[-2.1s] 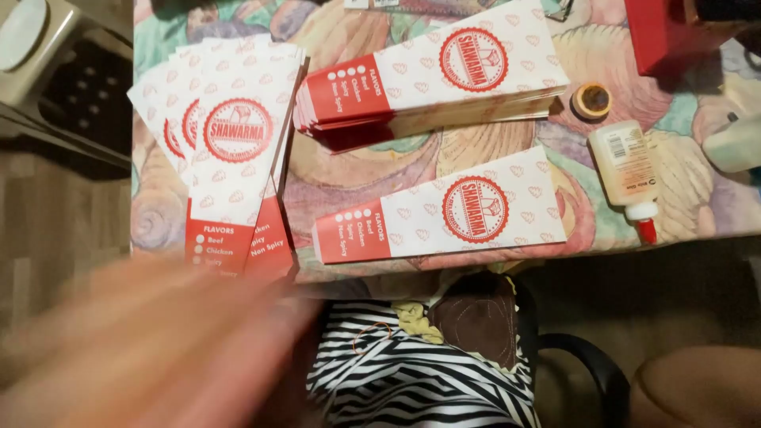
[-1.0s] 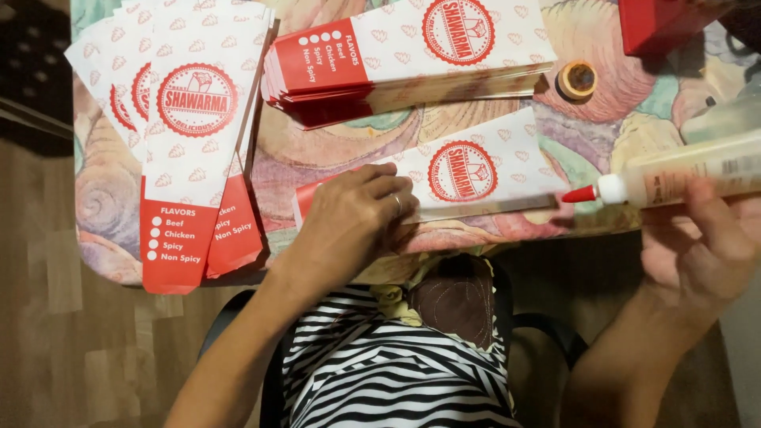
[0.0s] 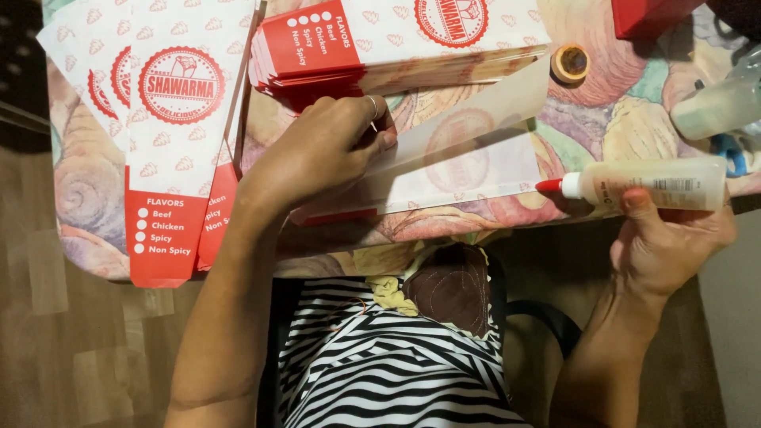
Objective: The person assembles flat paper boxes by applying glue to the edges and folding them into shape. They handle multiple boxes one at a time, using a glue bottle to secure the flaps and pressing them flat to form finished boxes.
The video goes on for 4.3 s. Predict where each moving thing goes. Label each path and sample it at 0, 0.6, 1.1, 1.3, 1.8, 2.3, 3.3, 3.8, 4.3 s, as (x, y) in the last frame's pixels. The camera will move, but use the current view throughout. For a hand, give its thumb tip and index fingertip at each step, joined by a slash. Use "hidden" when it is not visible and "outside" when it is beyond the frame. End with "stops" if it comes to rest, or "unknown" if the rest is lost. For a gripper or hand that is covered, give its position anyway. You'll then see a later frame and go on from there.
glue bottle with red tip: (642, 185) (462, 199) (359, 199) (487, 166) (608, 133) (615, 130) stops
red and white shawarma paper box: (428, 160) (424, 148) (430, 144) (442, 147) (437, 157) (433, 155) (428, 165) (427, 161) (429, 177)
left hand: (390, 137)/(373, 143) (385, 127)/(382, 135) (385, 130)/(382, 139) (392, 165)/(389, 164) (389, 191)/(396, 188) (357, 206)/(365, 195) (397, 211)/(383, 190) (378, 193)/(322, 136) (433, 236)/(420, 168)
right hand: (631, 188)/(669, 167) (459, 205)/(491, 194) (367, 216)/(390, 182) (490, 185)/(502, 160) (620, 117)/(658, 73) (522, 195)/(511, 182) (458, 177)/(478, 102) (456, 184)/(493, 90) (471, 153)/(523, 82)

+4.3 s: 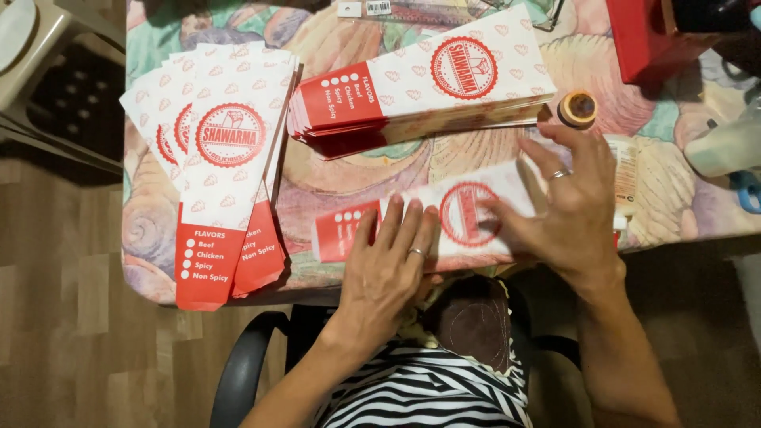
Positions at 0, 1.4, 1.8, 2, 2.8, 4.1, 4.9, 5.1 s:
glue bottle with red tip: (622, 181) (685, 177) (550, 200) (587, 196) (521, 209) (617, 176) stops
red and white shawarma paper box: (442, 218) (220, 171) stops
red and white shawarma paper box: (428, 77) (446, 179) (446, 173) (446, 174) (449, 166) (438, 179) stops
left hand: (447, 274)/(433, 211) (389, 214)/(387, 201) (375, 172)/(369, 183) (373, 166)/(359, 187) (373, 163)/(363, 190) (384, 229)/(399, 215) (385, 224)/(383, 212) (382, 220)/(381, 214)
right hand: (482, 197)/(528, 134) (660, 190)/(690, 152) (552, 205)/(593, 193) (587, 197)/(627, 191) (520, 213)/(558, 200) (481, 208)/(473, 197) (465, 212)/(457, 187) (487, 217)/(484, 206)

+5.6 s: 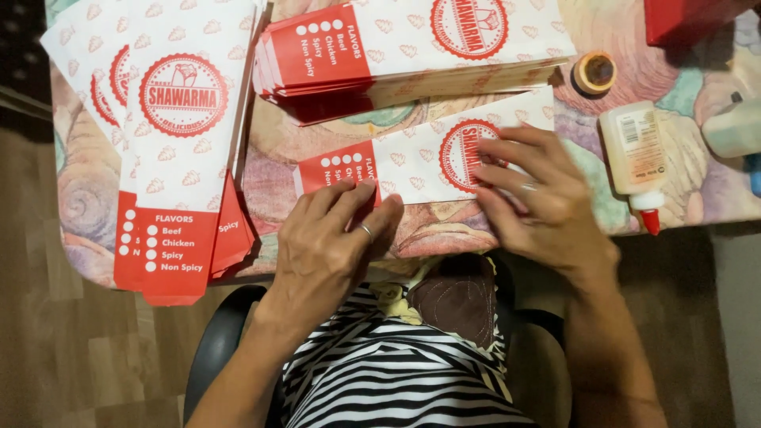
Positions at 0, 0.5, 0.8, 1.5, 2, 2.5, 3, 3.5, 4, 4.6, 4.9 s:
glue bottle with red tip: (634, 156) (634, 156) (634, 156) (634, 156) (634, 156) (634, 156) (634, 156) (634, 156) (701, 153) (554, 188) (640, 179)
red and white shawarma paper box: (434, 160) (436, 159) (437, 161) (436, 169) (423, 162) (423, 162) (428, 240) (165, 108) (193, 122) stops
red and white shawarma paper box: (426, 34) (426, 34) (426, 34) (426, 34) (426, 34) (426, 34) (431, 45) (432, 168) (435, 169) (437, 159) (437, 157)
left hand: (392, 218)/(389, 203) (417, 194)/(390, 201) (415, 185)/(382, 125) (467, 250)/(441, 150) (473, 255)/(469, 173) (470, 281)/(460, 171) (370, 262)/(392, 234) (136, 146)/(111, 137) (383, 218)/(368, 208) (350, 164)/(334, 169) (352, 163)/(334, 170)
right hand: (471, 188)/(471, 175) (484, 183)/(514, 106) (478, 192)/(513, 105) (491, 158)/(523, 111) (423, 238)/(441, 174) (432, 249)/(444, 158) (481, 77)/(472, 55) (530, 179)/(529, 159) (687, 148)/(726, 117) (544, 193)/(598, 169) (647, 180)/(704, 168)

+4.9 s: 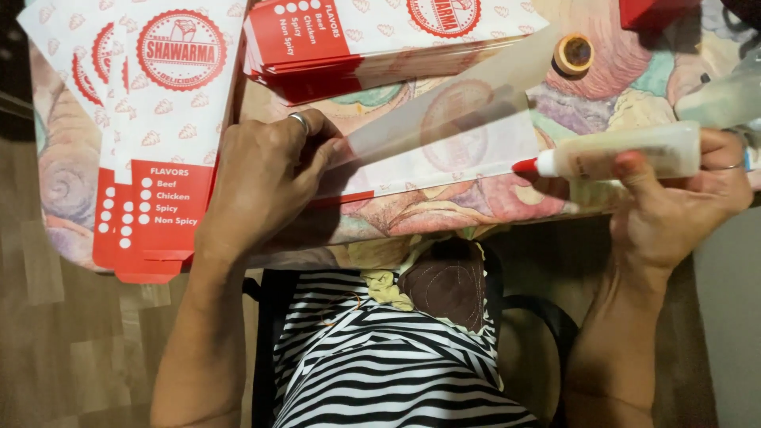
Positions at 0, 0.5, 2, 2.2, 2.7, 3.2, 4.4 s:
glue bottle with red tip: (618, 155) (652, 161) (663, 148) (656, 148) (617, 157) (640, 153) (360, 188)
red and white shawarma paper box: (422, 137) (423, 138) (422, 136) (422, 136) (421, 136) (423, 134) (427, 120)
right hand: (624, 153)/(677, 141) (643, 162)/(718, 135) (656, 175)/(711, 134) (670, 166)/(714, 114) (612, 169)/(657, 137) (635, 157)/(686, 130) (378, 195)/(419, 172)

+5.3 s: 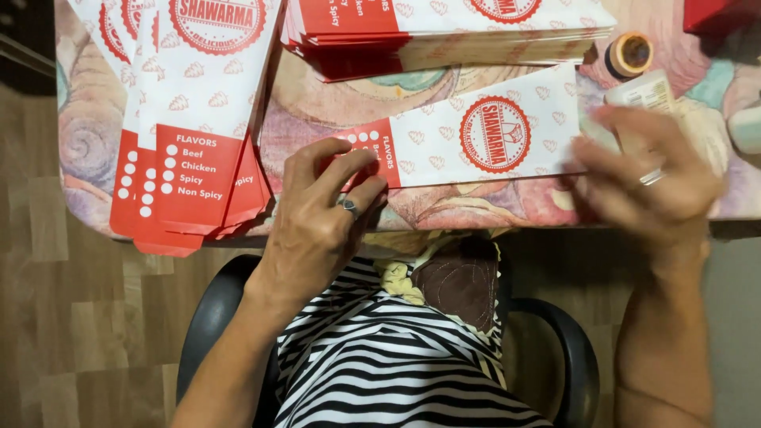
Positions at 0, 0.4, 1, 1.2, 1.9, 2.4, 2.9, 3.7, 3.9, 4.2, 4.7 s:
glue bottle with red tip: (642, 99) (642, 99) (642, 99) (642, 99) (642, 99) (642, 99) (642, 99) (747, 140) (738, 168) (620, 166) (731, 168)
red and white shawarma paper box: (458, 140) (455, 141) (447, 141) (459, 141) (455, 141) (452, 190) (181, 28) (209, 70) stops
red and white shawarma paper box: (458, 12) (458, 12) (458, 12) (458, 12) (458, 12) (458, 12) (466, 69) (467, 134) (470, 137) (469, 129) (467, 124)
left hand: (383, 188)/(380, 174) (375, 185)/(376, 176) (386, 193)/(373, 183) (403, 179)/(368, 184) (442, 200)/(329, 110) (431, 216)/(423, 204) (126, 77)/(72, 35) (401, 165)/(395, 161) (390, 133)/(376, 138) (384, 118)/(364, 134) (385, 113)/(360, 133)
right hand: (581, 156)/(597, 140) (545, 179)/(544, 168) (459, 161)/(452, 100) (501, 162)/(523, 84) (492, 171)/(528, 81) (543, 78)/(554, 45) (545, 107)/(535, 83) (716, 157)/(760, 119) (698, 188)/outside (572, 177)/(629, 160) (688, 176)/(730, 155)

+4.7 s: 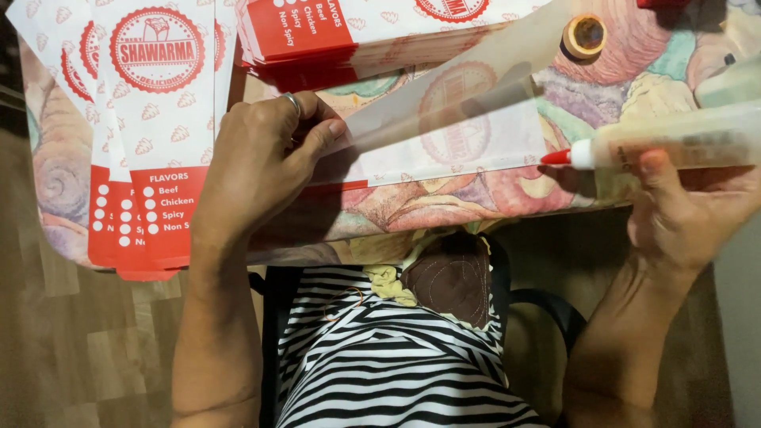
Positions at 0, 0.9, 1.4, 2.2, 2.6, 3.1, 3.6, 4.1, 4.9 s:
glue bottle with red tip: (672, 141) (619, 146) (687, 150) (657, 159) (610, 154) (646, 150) (511, 155) (401, 163) (649, 91)
red and white shawarma paper box: (422, 125) (419, 125) (417, 125) (423, 130) (422, 127) (419, 126) (419, 114) (404, 99) (412, 143)
left hand: (338, 123)/(317, 144) (335, 123)/(324, 141) (334, 123)/(318, 146) (336, 128)/(320, 149) (338, 127)/(319, 149) (335, 124)/(324, 145) (332, 119)/(327, 137) (329, 111)/(326, 134) (365, 194)/(356, 178)
right hand: (646, 153)/(687, 127) (592, 155)/(661, 113) (724, 175)/(734, 159) (637, 168)/(710, 141) (584, 160)/(664, 119) (621, 156)/(704, 119) (492, 172)/(579, 132) (383, 183)/(434, 156) (647, 88)/(649, 73)

